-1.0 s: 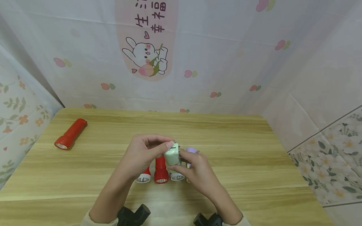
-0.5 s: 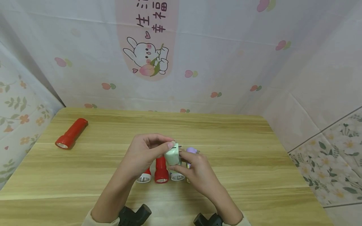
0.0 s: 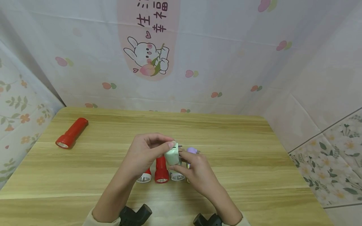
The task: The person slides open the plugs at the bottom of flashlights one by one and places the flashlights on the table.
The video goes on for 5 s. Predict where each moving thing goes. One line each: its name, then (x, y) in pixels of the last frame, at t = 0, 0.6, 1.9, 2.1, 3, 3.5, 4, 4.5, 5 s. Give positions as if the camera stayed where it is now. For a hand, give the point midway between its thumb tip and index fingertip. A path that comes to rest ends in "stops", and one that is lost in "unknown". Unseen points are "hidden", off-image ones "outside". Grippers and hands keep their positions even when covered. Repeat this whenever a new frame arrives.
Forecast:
mint green flashlight: (173, 156) (172, 156) (172, 156) (173, 156) (175, 152) (189, 152) (200, 156) (208, 161) (212, 164)
left hand: (175, 145) (175, 145) (177, 144) (177, 143) (178, 139) (193, 135) (204, 142) (212, 147) (214, 154)
right hand: (170, 162) (170, 163) (170, 164) (171, 162) (175, 157) (188, 160) (199, 165) (209, 168) (213, 171)

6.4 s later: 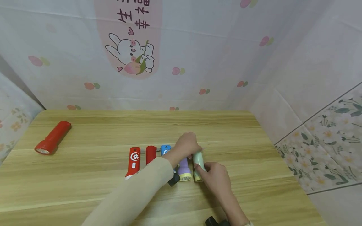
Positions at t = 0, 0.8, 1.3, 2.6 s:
left hand: (201, 149) (201, 152) (202, 151) (171, 153)
right hand: (199, 169) (199, 168) (200, 170) (194, 158)

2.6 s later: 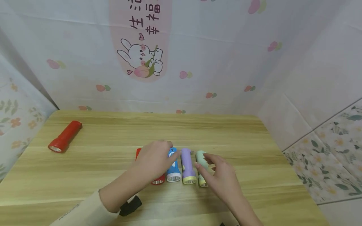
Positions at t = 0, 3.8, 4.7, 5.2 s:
mint green flashlight: (202, 167) (200, 154) stops
large red flashlight: (66, 136) (83, 140) (121, 144) (145, 150)
left hand: (177, 155) (82, 133) (124, 129) (148, 138)
right hand: (200, 161) (80, 154) (115, 152) (139, 160)

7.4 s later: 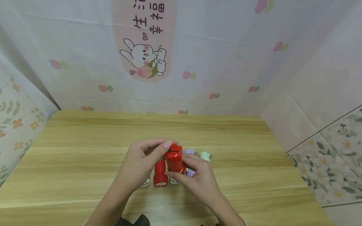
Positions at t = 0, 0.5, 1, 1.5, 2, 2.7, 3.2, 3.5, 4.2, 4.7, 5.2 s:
large red flashlight: (175, 161) (177, 161) (175, 164) (175, 166) (175, 166) (175, 167) (175, 166) (175, 166) (176, 167) stops
left hand: (176, 145) (178, 146) (177, 149) (177, 151) (178, 152) (179, 152) (179, 153) (180, 154) (180, 155) (177, 152) (180, 156)
right hand: (169, 168) (171, 168) (171, 173) (169, 177) stops

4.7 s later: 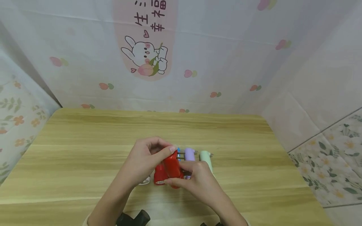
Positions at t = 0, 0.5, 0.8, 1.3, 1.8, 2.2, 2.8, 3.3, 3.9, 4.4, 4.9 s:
large red flashlight: (173, 168) (176, 169) (178, 170) (192, 168) (209, 168) (221, 168) (225, 168) (224, 170) (226, 172) (223, 176) (223, 177)
left hand: (178, 151) (180, 155) (183, 155) (197, 150) (214, 152) (224, 153) (226, 157) (226, 158) (228, 160) stops
right hand: (168, 179) (170, 178) (172, 177) (191, 170) (207, 171) (221, 170) (227, 172) (226, 174) (225, 176) stops

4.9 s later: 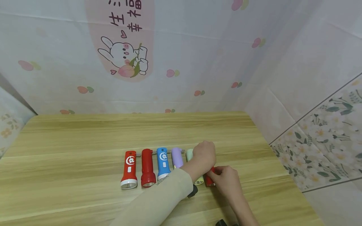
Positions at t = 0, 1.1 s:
left hand: (212, 157) (198, 155)

